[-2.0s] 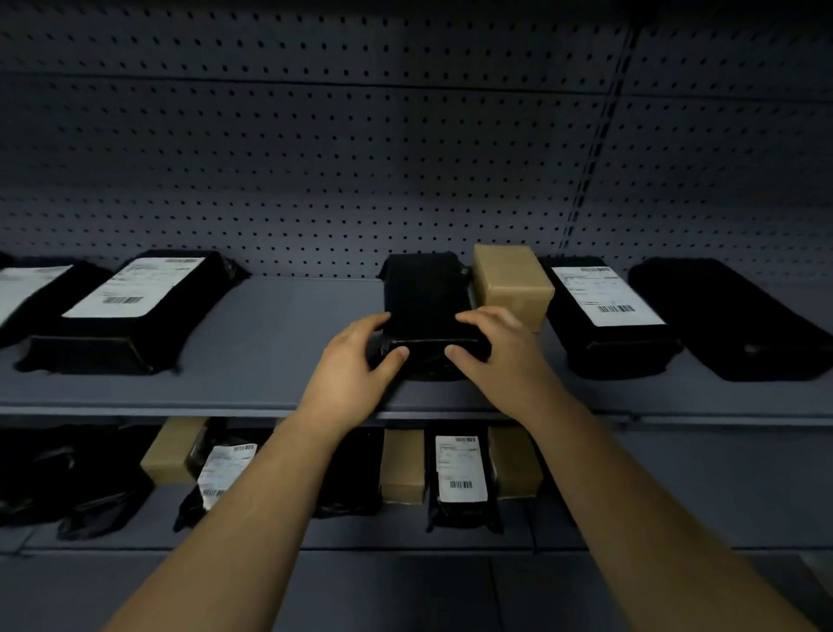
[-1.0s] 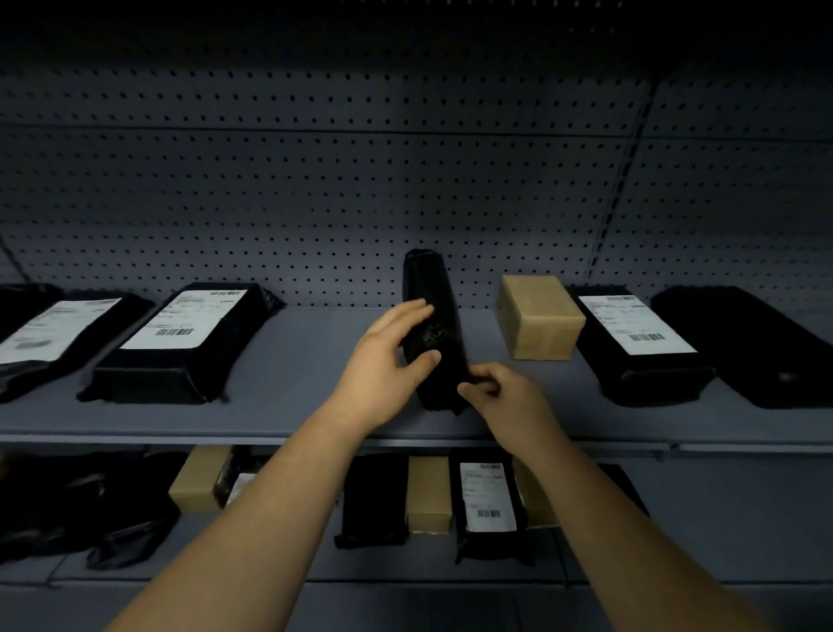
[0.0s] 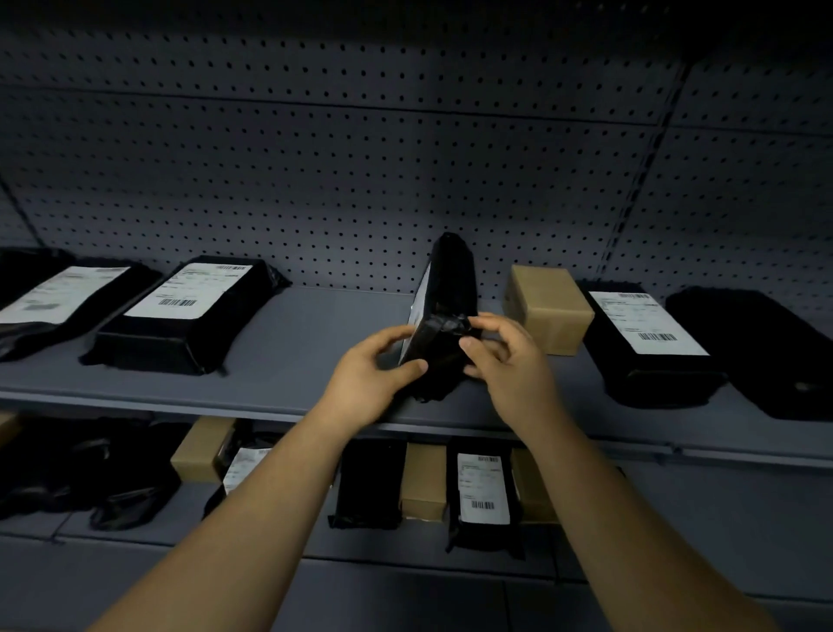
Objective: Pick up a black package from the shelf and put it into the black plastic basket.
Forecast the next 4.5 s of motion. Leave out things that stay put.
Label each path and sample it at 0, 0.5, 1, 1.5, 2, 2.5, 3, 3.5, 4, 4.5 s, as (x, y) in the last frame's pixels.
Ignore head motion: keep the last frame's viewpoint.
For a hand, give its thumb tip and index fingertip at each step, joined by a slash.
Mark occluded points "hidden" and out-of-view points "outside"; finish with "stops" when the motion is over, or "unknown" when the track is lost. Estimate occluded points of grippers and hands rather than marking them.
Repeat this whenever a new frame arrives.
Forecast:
wide black package with white label: (441, 317) (457, 321) (440, 331) (441, 332) (442, 305) (436, 280) (408, 332) (354, 325) (362, 323) (346, 325)
left hand: (422, 364)/(416, 329) (432, 370)/(422, 338) (424, 371)/(412, 337) (421, 351)/(408, 337) (415, 373)/(405, 326) (402, 374)/(387, 318) (384, 355)/(369, 328) (312, 349)/(302, 327) (318, 343)/(308, 325) (468, 340)/(459, 304)
right hand: (462, 337)/(461, 322) (481, 331)/(489, 321) (473, 352)/(475, 361) (478, 345)/(472, 356) (456, 376)/(464, 339) (448, 380)/(471, 323) (422, 358)/(431, 338) (357, 353)/(379, 318) (368, 347)/(394, 316) (532, 346)/(542, 321)

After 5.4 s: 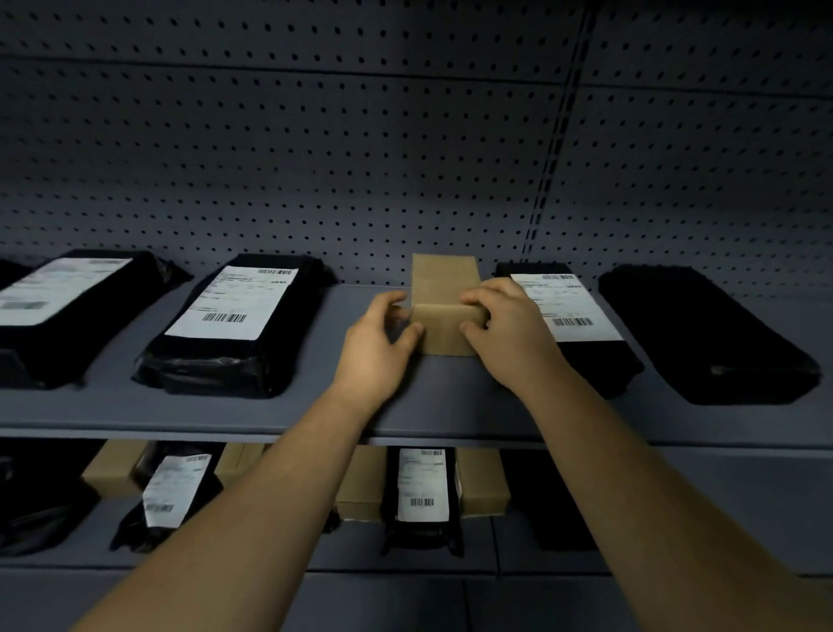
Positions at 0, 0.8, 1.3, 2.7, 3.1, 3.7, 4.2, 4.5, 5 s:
small cardboard box: (445, 304) (415, 322) (414, 322) (413, 329) (399, 322) (405, 327) (401, 334) (402, 315) (422, 273)
left hand: (417, 326)/(407, 298) (386, 325)/(390, 296) (383, 343)/(382, 326) (377, 327)/(378, 312) (380, 315)/(383, 311) (373, 308)/(369, 291) (370, 324)/(367, 334) (373, 335)/(370, 323) (353, 351)/(342, 305)
right hand: (470, 320)/(463, 293) (445, 357)/(448, 345) (428, 334)/(424, 307) (433, 333)/(445, 310) (468, 320)/(473, 301) (464, 322)/(469, 308) (438, 326)/(437, 336) (423, 335)/(431, 311) (437, 336)/(429, 318)

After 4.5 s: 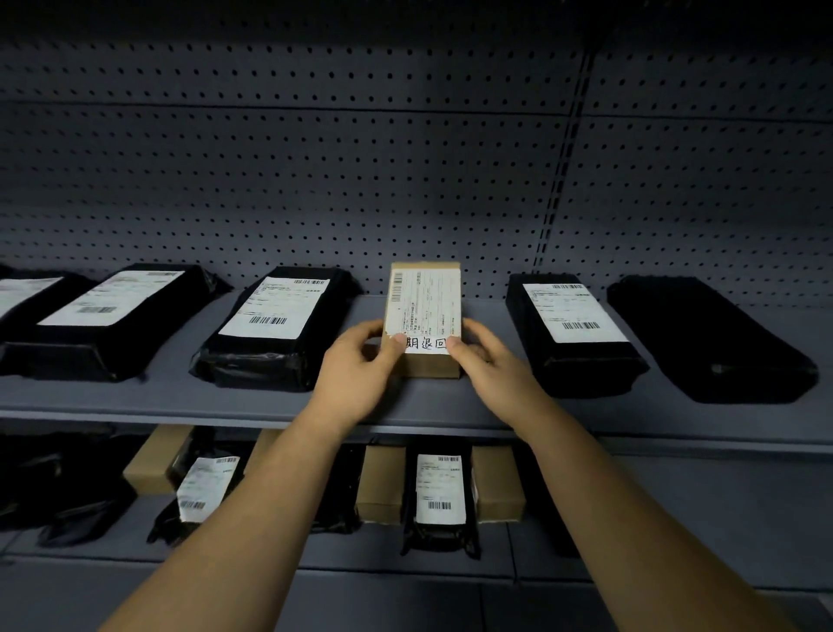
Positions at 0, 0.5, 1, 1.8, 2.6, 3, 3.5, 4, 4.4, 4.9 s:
small cardboard box: (424, 319) (440, 282) (406, 257) (458, 312) outside hidden hidden hidden outside outside
left hand: (401, 334)/(397, 325) (387, 343)/(375, 307) (319, 336)/(324, 287) (359, 375)/(370, 317) outside unknown
right hand: (445, 333)/(451, 315) (458, 333)/(450, 318) (421, 325)/(424, 298) (448, 402)/(504, 357) unknown

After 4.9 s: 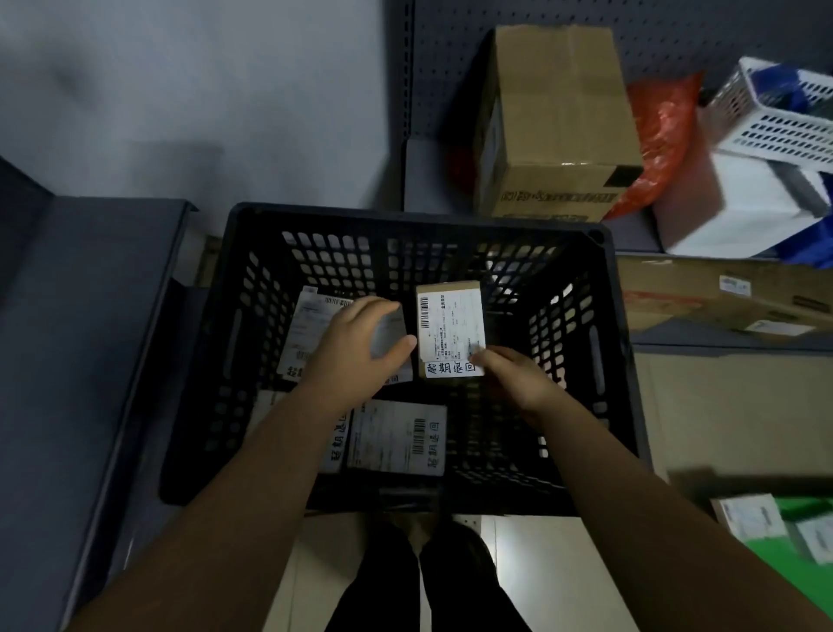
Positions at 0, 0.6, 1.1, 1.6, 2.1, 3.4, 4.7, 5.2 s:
small cardboard box: (450, 330) (444, 343) (443, 352) (447, 337) (442, 334) (548, 619) hidden hidden
left hand: (412, 336)/(399, 302) (410, 339)/(396, 316) (394, 341)/(382, 319) (396, 334)/(386, 314) (397, 335)/(385, 315) (376, 611)/(302, 477) unknown
right hand: (465, 346)/(465, 351) (460, 358)/(455, 363) (451, 366)/(452, 369) (444, 349)/(456, 350) (443, 347)/(457, 344) (493, 617)/(478, 392) unknown

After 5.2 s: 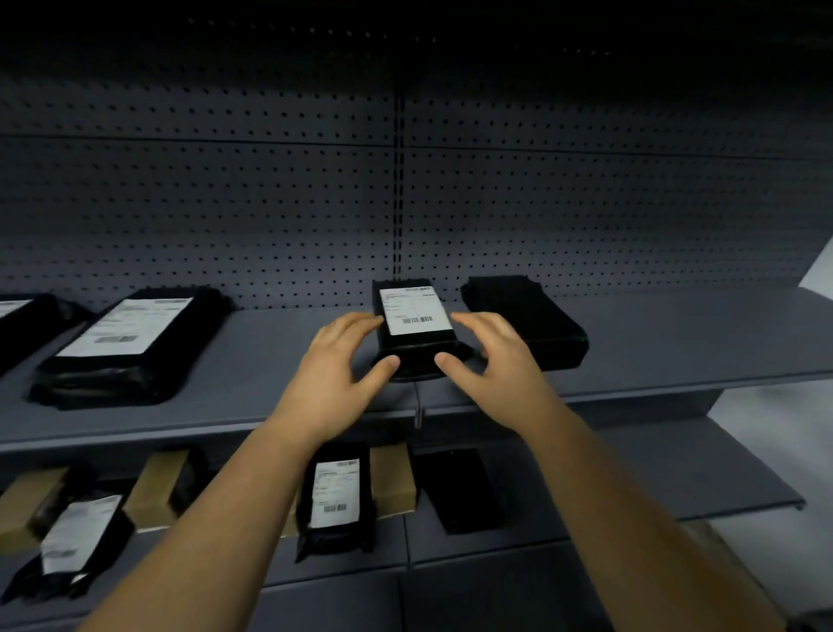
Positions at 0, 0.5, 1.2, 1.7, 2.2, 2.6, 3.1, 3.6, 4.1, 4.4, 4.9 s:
narrow black package with white label: (419, 326) (416, 324) (416, 294) (394, 307) (357, 328) stops
black package with corner flap: (526, 319) (526, 319) (526, 319) (526, 319) (526, 319) (526, 319) (521, 320) (539, 311) (527, 315) (537, 323) (538, 289)
left hand: (394, 357)/(381, 314) (397, 332)/(371, 314) (398, 359)/(389, 318) (375, 348)/(359, 312) (334, 344)/(322, 323) (436, 330)/(423, 307) (524, 350)/(509, 326) (543, 329)/(520, 290) (539, 340)/(527, 301) (530, 343)/(504, 329) (528, 349)/(524, 314)
right hand: (439, 354)/(450, 313) (438, 329)/(449, 314) (432, 358)/(438, 323) (409, 349)/(414, 321) (372, 340)/(388, 313) (479, 323)/(484, 300) (545, 344)/(543, 317) (581, 321)/(577, 311) (576, 326)/(557, 318) (566, 331)/(557, 323) (562, 354)/(571, 309)

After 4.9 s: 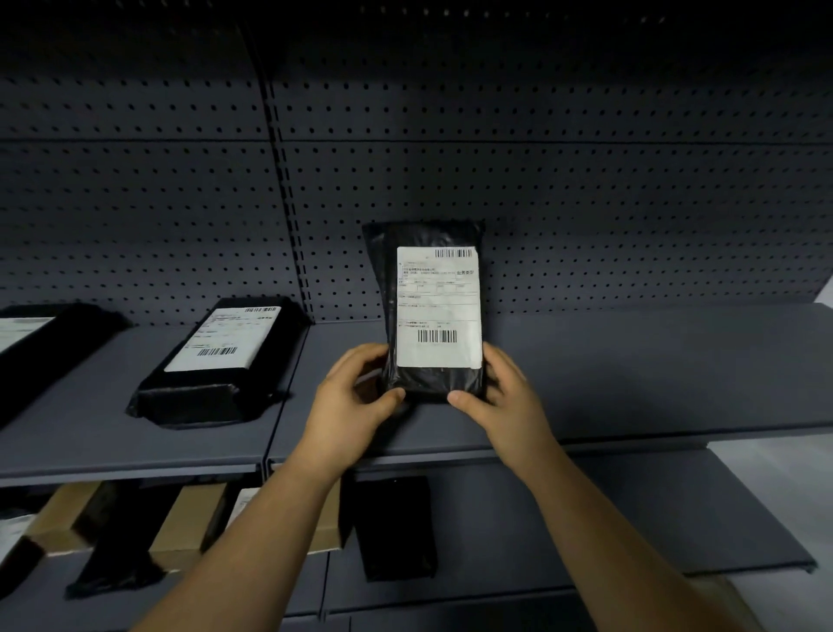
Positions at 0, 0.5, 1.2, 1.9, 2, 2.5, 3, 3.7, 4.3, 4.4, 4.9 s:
black package with corner flap: (433, 313) (420, 322) (413, 355) (413, 355) (413, 355) hidden hidden hidden hidden hidden hidden
left hand: (402, 392)/(396, 348) (386, 381)/(378, 345) (370, 389)/(357, 359) outside outside outside unknown
right hand: (451, 396)/(463, 341) (439, 387)/(449, 338) (441, 378)/(456, 336) outside/(7, 571) outside outside unknown

